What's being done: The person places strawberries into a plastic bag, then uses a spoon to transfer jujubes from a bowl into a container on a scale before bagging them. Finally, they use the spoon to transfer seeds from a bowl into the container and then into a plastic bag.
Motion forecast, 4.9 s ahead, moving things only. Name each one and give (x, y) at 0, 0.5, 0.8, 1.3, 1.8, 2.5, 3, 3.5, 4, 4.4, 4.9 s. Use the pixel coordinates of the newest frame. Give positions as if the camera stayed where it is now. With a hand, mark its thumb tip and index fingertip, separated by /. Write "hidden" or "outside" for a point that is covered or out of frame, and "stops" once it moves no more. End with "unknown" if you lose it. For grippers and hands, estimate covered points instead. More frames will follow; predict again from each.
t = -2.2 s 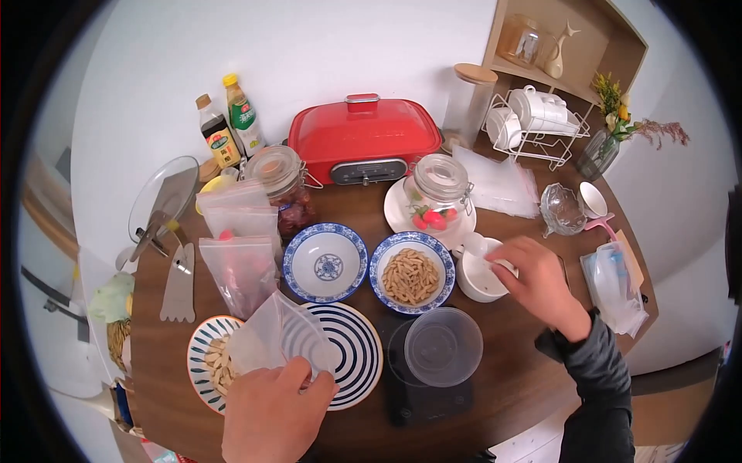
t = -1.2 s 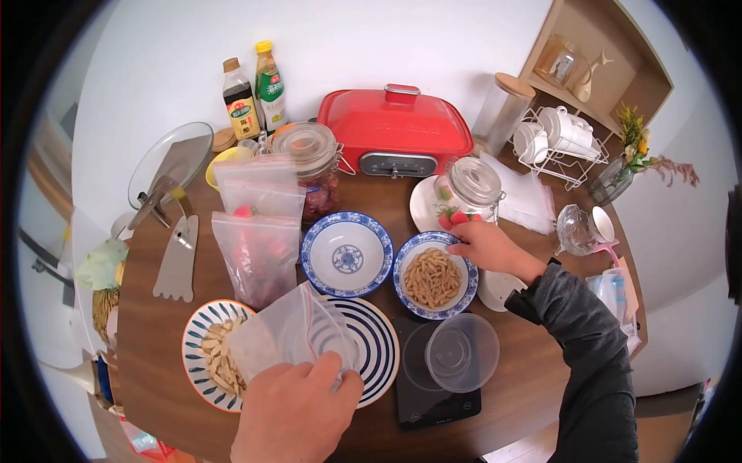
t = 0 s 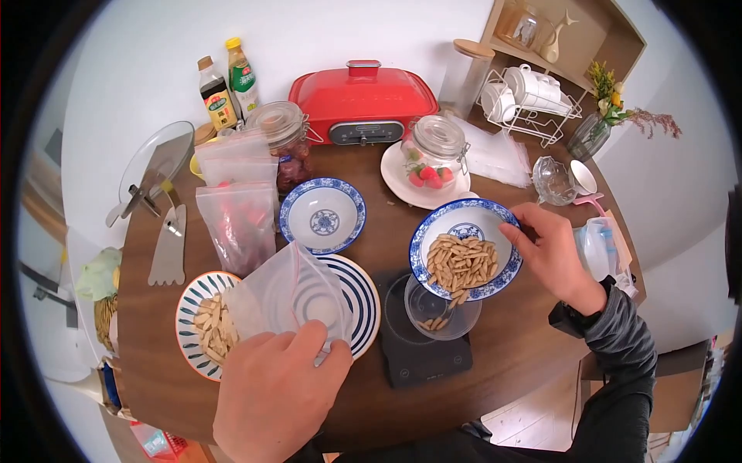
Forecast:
clear zip bag: (288, 297) (283, 299) (277, 298) (266, 294) (271, 292) (275, 290) (279, 292) (279, 300) (290, 311) (291, 306) (307, 297)
blue and white patterned bowl: (466, 249) (464, 259) (474, 236) (424, 207) (413, 224) stops
round clear plastic container: (443, 304) (443, 304) (443, 304) (443, 304) (443, 304) (443, 304) (443, 304) (443, 304) (438, 305) (430, 313) (431, 303)
left hand: (336, 368)/(330, 364) (333, 371)/(327, 364) (329, 369)/(322, 364) (310, 362)/(307, 362) (315, 360)/(313, 358) (319, 361)/(317, 356) (327, 364)/(320, 357) (332, 370)/(323, 364) (342, 382)/(333, 372) (339, 374)/(334, 367) (348, 367)/(345, 359)
right hand: (504, 229)/(509, 220) (507, 246)/(511, 235) (514, 217)/(521, 206) (460, 199)/(467, 207) (443, 212)/(453, 219) (436, 214)/(453, 213) (439, 214)/(448, 206) (439, 345)/(433, 277) (433, 345)/(431, 277) (433, 353)/(427, 286) (437, 341)/(435, 274)

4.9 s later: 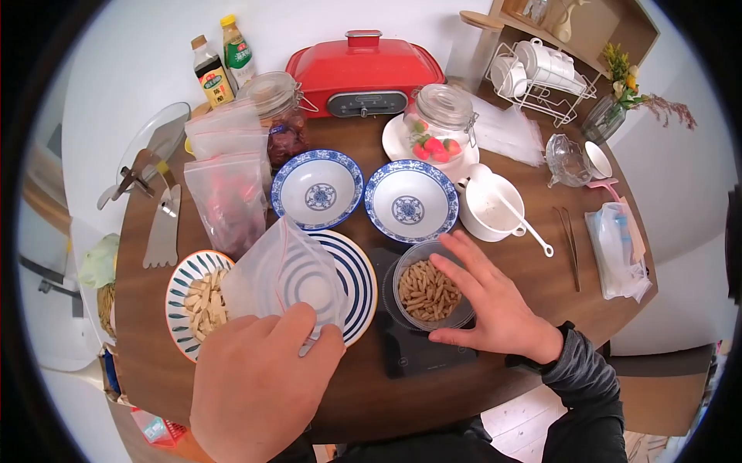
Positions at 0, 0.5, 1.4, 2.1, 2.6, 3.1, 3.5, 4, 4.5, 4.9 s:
clear zip bag: (284, 275) (290, 265) (302, 249) (314, 255) (299, 253) (306, 256) (324, 267) (334, 271) (330, 267) (325, 269)
long white plastic spoon: (511, 208) (511, 208) (511, 208) (537, 213) (481, 278) (455, 279) (465, 258) (492, 234) (522, 268) (512, 270)
left hand: (331, 357)/(325, 350) (332, 347)/(331, 327) (338, 338)/(341, 312) (342, 333)/(350, 316) (325, 328)/(331, 313) (339, 337)/(347, 314) (355, 349)/(364, 330) (365, 348)/(372, 333) (354, 348)/(362, 332) (355, 347)/(357, 338)
right hand: (438, 330)/(437, 253) (432, 330)/(432, 253) (531, 264)/(523, 255) (597, 271)/(591, 253) (508, 297)/(513, 284) (466, 325)/(483, 288) (491, 232)/(485, 238) (556, 181)/(536, 201) (587, 294)/(570, 269) (532, 262)/(534, 262)

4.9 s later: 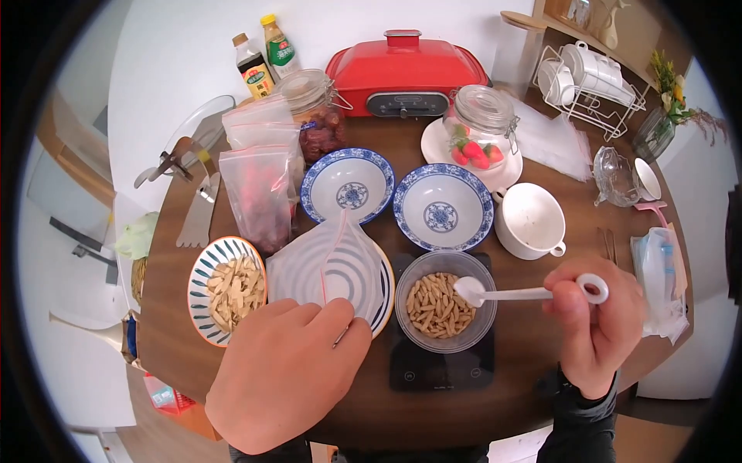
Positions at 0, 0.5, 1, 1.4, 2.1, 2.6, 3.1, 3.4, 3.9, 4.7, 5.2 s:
clear zip bag: (327, 266) (327, 263) (326, 265) (326, 266) (330, 273) (340, 272) (337, 273) (342, 269) (345, 268) (350, 272) (347, 275)
long white plastic spoon: (524, 294) (515, 287) (515, 286) (506, 291) (503, 278) (500, 268) (534, 248) (500, 304) (517, 307) (505, 322) (498, 328)
right hand: (552, 286)/(557, 287) (521, 277)/(535, 275) (507, 282)/(520, 281) (504, 289)/(512, 284) (504, 279)/(511, 276) (507, 254)/(507, 254) (583, 219)/(562, 230) (520, 333)/(531, 309) (516, 302)/(526, 303) (509, 347)/(517, 328) (507, 350)/(514, 335)

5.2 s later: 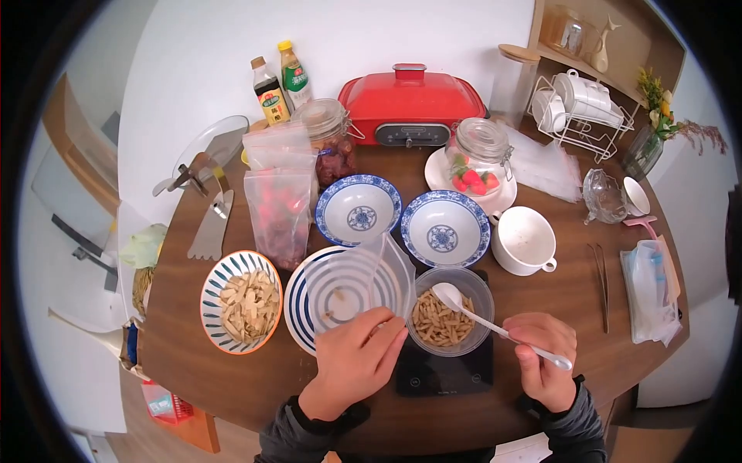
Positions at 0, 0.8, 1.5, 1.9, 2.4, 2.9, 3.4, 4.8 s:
clear zip bag: (363, 286) (354, 277) (354, 284) (354, 281) (340, 282) (357, 285) (359, 289) (352, 293)
long white plastic spoon: (496, 329) (495, 324) (486, 330) (505, 339) (500, 335) (493, 328) (493, 322) (512, 320)
left hand: (399, 333)/(399, 325) (386, 334)/(393, 322) (387, 338)/(392, 325) (387, 334)/(389, 322) (372, 336)/(377, 325) (384, 339)/(392, 327) (391, 344)/(399, 330) (388, 347)/(397, 330)
right hand: (504, 347)/(510, 333) (506, 342)/(510, 331) (499, 346)/(501, 335) (516, 349)/(517, 342) (513, 341)/(512, 334) (505, 339)/(507, 330) (507, 333)/(509, 320) (540, 339)/(537, 326)

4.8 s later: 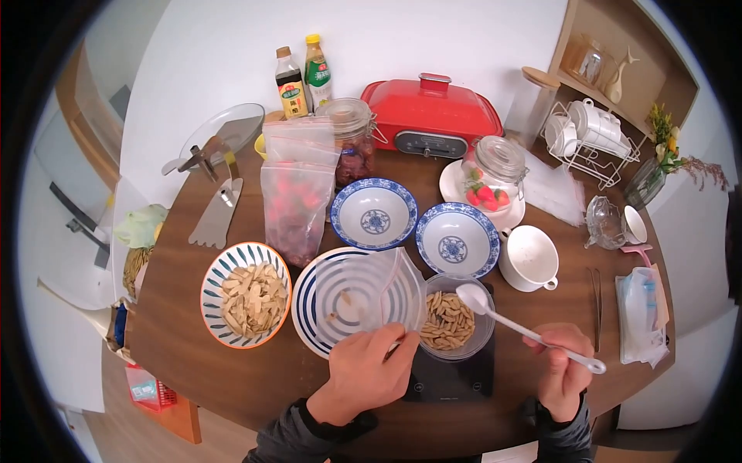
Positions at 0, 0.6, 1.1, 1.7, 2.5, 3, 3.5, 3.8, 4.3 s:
long white plastic spoon: (525, 331) (509, 339) (515, 325) (510, 316) (521, 305) (500, 337) (504, 331) (520, 318) (505, 322)
right hand: (550, 349)/(547, 337) (512, 355)/(516, 341) (515, 348)/(523, 334) (531, 318)/(522, 313) (565, 307)/(548, 305) (525, 368)/(522, 354) (513, 344)/(515, 337) (529, 328)/(531, 323) (512, 335)/(515, 322)

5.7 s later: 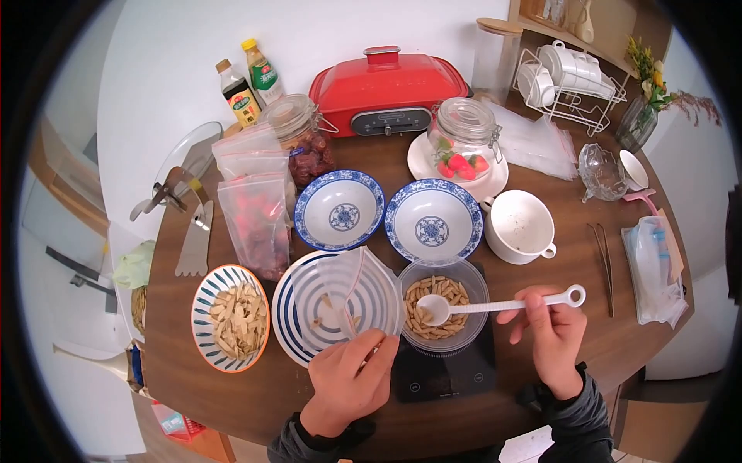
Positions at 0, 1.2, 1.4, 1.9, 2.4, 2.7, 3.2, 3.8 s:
long white plastic spoon: (500, 306) (491, 321) (513, 316) (490, 318) (500, 309) (494, 319) (487, 324) (487, 321)
right hand: (534, 296)/(517, 299) (501, 334)/(501, 323) (521, 322)/(524, 316) (495, 331)/(500, 315) (516, 311)/(510, 304) (507, 331)/(507, 321) (486, 336)/(492, 321) (502, 322)/(496, 315)

